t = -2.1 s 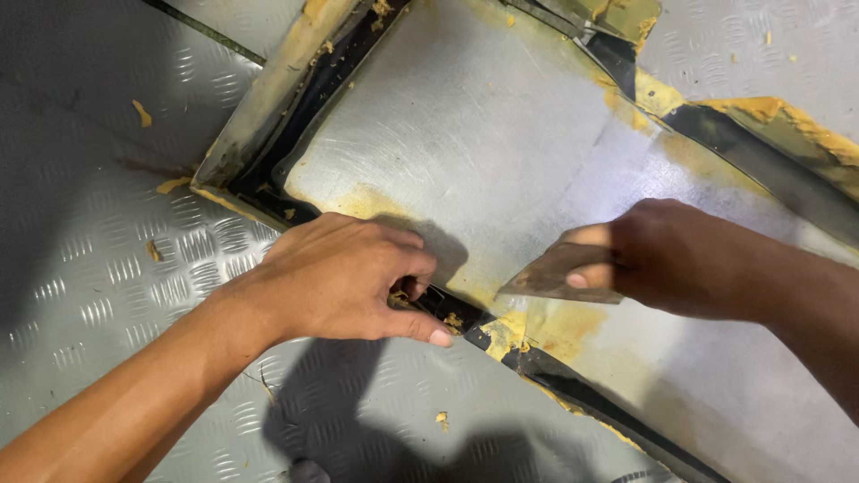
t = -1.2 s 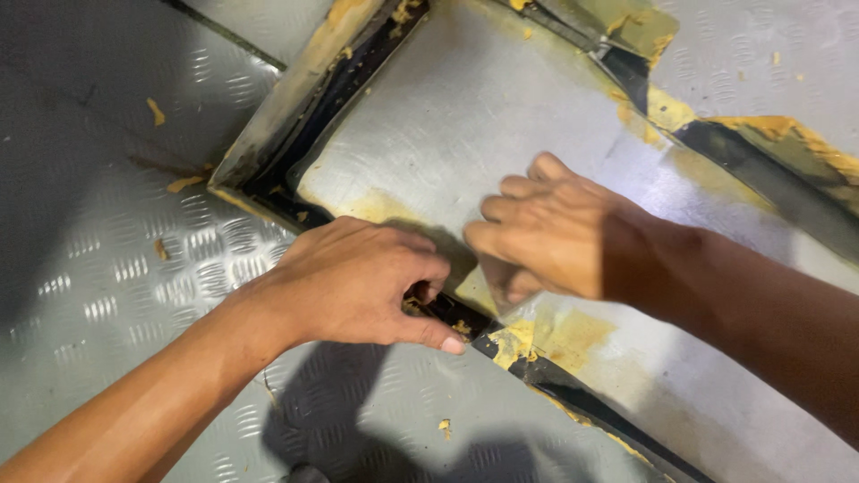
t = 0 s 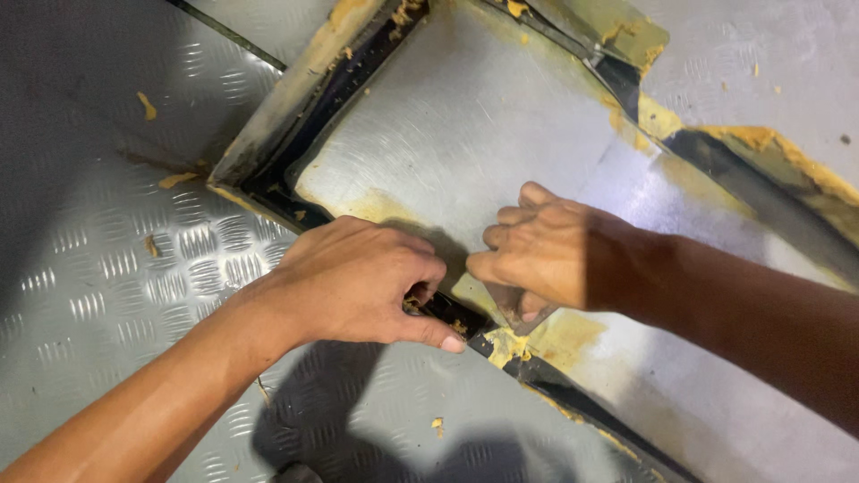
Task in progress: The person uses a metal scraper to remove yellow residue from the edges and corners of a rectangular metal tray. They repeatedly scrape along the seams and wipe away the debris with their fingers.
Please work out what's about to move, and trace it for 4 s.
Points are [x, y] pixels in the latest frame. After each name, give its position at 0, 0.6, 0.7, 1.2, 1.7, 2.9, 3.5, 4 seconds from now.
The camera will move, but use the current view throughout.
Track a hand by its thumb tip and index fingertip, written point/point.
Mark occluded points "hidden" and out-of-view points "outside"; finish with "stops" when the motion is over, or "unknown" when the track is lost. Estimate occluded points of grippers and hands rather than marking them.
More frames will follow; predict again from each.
flat metal scraper: [515, 303] [519, 303] [546, 318] [613, 298] stops
rectangular metal tray: [564, 221] [561, 224] [565, 223] [569, 227] [585, 236] stops
left hand: [451, 359]/[403, 304] [454, 357]/[407, 301] [457, 356]/[405, 305] [462, 349]/[419, 304] [525, 340]/[546, 333] [529, 338]/[544, 327] [563, 430]/[573, 394] [552, 407]/[560, 402]
right hand: [523, 319]/[488, 277] [530, 325]/[506, 289] [553, 328]/[523, 297] [579, 296]/[601, 246] [610, 252]/[627, 245] stops

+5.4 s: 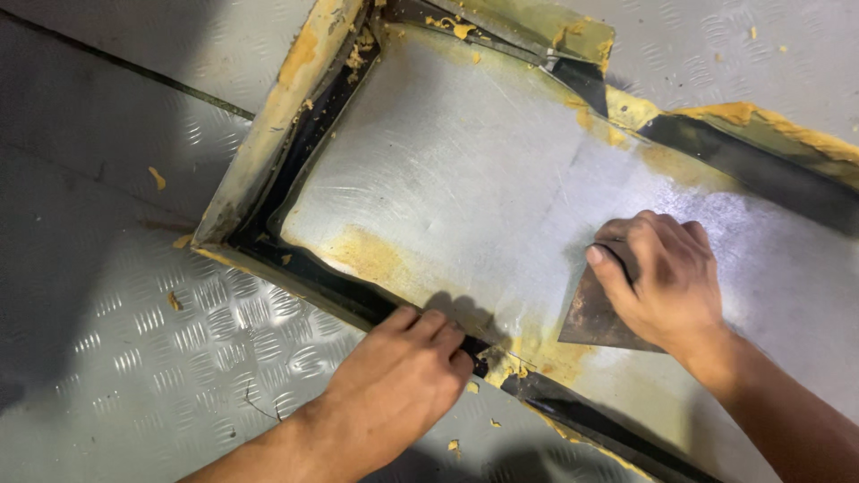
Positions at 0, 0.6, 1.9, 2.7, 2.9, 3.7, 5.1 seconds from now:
flat metal scraper: [600, 306] [539, 333] [507, 371] [443, 321] [411, 309] [447, 251] [434, 323]
rectangular metal tray: [550, 235] [532, 198] [500, 201] [453, 201] [453, 201] [453, 201] [391, 220]
left hand: [431, 386]/[435, 370] [409, 365]/[400, 353] [369, 355]/[365, 336] [152, 162]/[158, 167] [78, 154]/[55, 111] [431, 341]/[363, 290] [230, 184]/[171, 145]
right hand: [593, 255]/[612, 240] [561, 297]/[577, 286] [508, 365]/[498, 325] [450, 340]/[444, 304] [401, 329]/[399, 292] [457, 267]/[463, 238] [418, 306]/[439, 257]

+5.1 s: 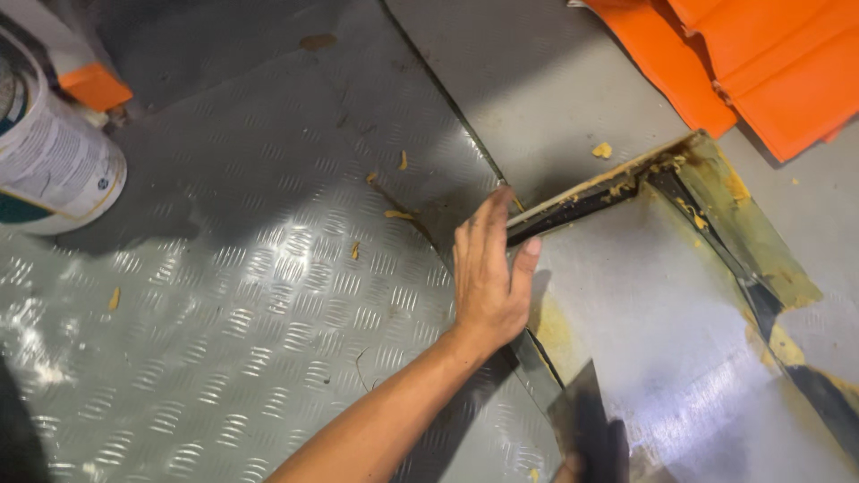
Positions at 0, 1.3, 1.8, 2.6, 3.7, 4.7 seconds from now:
flat metal scraper: [582, 416] [570, 413] [548, 383] [546, 388] [545, 363] [503, 305]
rectangular metal tray: [678, 342] [694, 374] [679, 370] [675, 368] [675, 359] [667, 348]
left hand: [539, 241]/[509, 193] [535, 242]/[519, 197] [532, 240]/[515, 196] [532, 242]/[519, 199] [503, 230]/[513, 204] [450, 233]/[493, 216]
right hand: [588, 397]/[602, 366] [554, 428]/[599, 414] [541, 417]/[587, 399] [531, 407]/[575, 387] [529, 375]/[578, 356] [506, 328]/[540, 295]

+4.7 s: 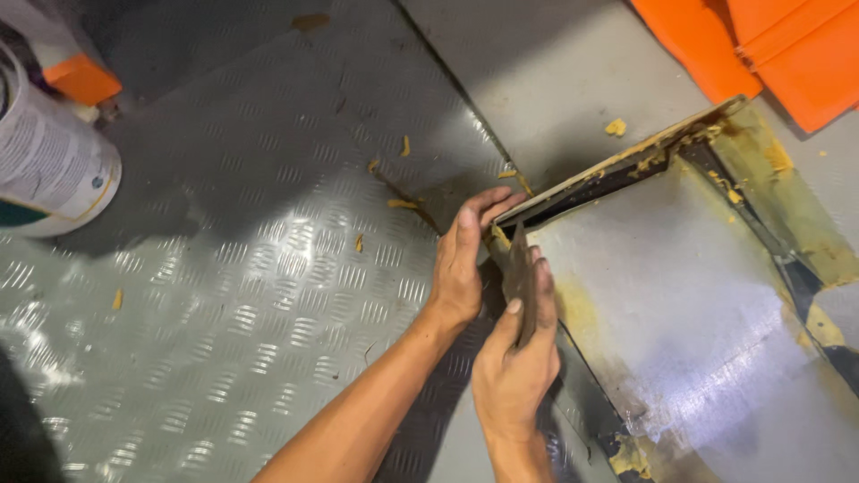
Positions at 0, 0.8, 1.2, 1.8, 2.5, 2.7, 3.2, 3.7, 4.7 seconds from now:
flat metal scraper: [519, 284] [513, 266] [563, 292] [530, 319] [512, 290] [504, 288] [500, 290] [500, 288] [565, 295]
left hand: [462, 210]/[505, 192] [485, 214]/[510, 197] [524, 245]/[506, 198] [506, 235]/[501, 206] [512, 318]/[499, 268] [516, 326]/[499, 277] [505, 320]/[503, 285] [504, 320]/[499, 282] [492, 245]/[484, 248]
right hand: [523, 308]/[558, 273] [510, 293]/[542, 254] [558, 315]/[606, 287] [526, 339]/[557, 310] [497, 324]/[525, 293] [494, 326]/[522, 291] [493, 329]/[515, 288] [491, 328]/[515, 288] [563, 313]/[586, 294]

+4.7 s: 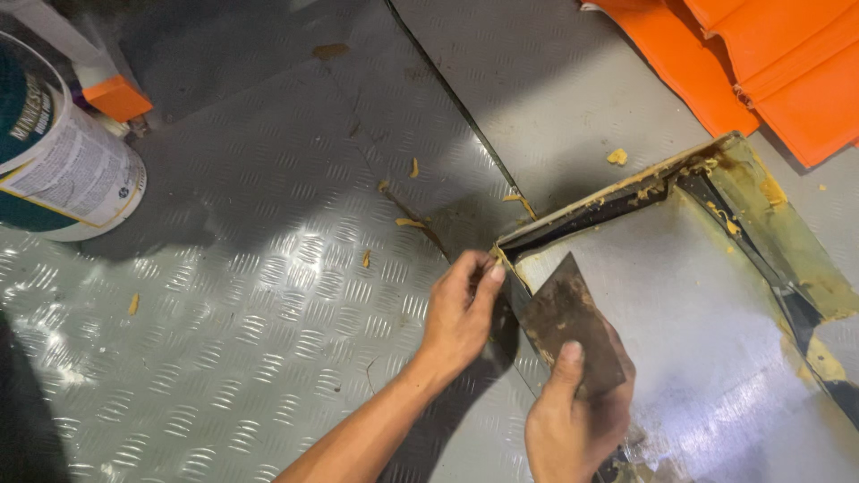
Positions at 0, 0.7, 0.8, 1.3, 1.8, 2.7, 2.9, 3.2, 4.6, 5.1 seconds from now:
flat metal scraper: [572, 322] [562, 323] [561, 323] [557, 318] [555, 319] [679, 328] [600, 377] [576, 413] [544, 314] [541, 314]
rectangular metal tray: [698, 346] [698, 346] [698, 346] [698, 346] [698, 346] [697, 345] [696, 341] [691, 323] [701, 299] [680, 295]
left hand: [502, 270]/[494, 272] [502, 262]/[498, 243] [501, 266]/[495, 242] [491, 256]/[491, 243] [494, 261]/[487, 251] [528, 260]/[508, 231] [535, 268]/[512, 239] [512, 276]/[494, 245] [449, 205]/[525, 220] [448, 211]/[520, 228]
right hand: [570, 339]/[592, 322] [563, 342]/[579, 324] [564, 339]/[581, 323] [556, 340]/[578, 327] [552, 338]/[571, 321] [682, 348]/[695, 326] [611, 401]/[607, 374] [568, 429]/[569, 403] [541, 316]/[525, 297] [540, 320]/[534, 298]

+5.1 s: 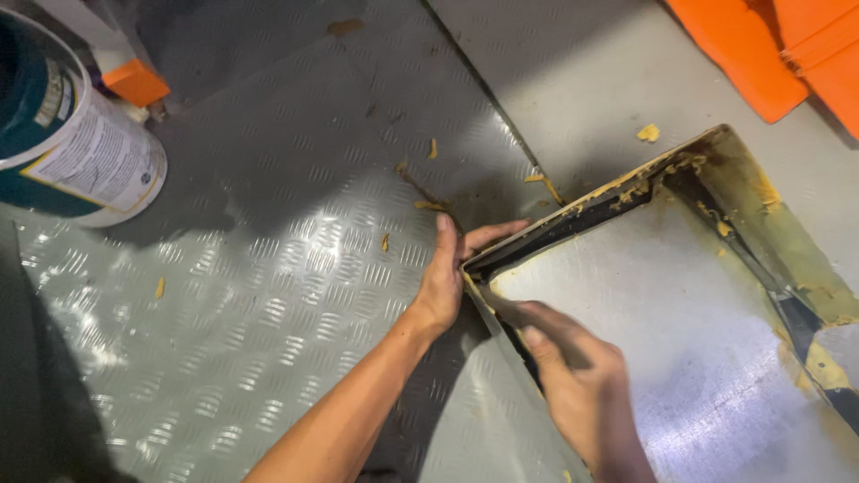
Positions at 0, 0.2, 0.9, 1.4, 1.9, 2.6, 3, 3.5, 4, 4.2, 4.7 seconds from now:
flat metal scraper: [534, 329] [533, 322] [522, 315] [518, 313] [536, 313] [515, 315] [528, 310] [541, 312] [529, 301] stops
right hand: [532, 336]/[530, 310] [529, 328]/[525, 303] [526, 324]/[518, 298] [521, 321]/[511, 295] [528, 320]/[525, 295] [520, 324]/[514, 298] [526, 318]/[523, 291] [541, 319]/[550, 295] [524, 314]/[535, 288] [521, 315]/[529, 288] [517, 315]/[524, 289]

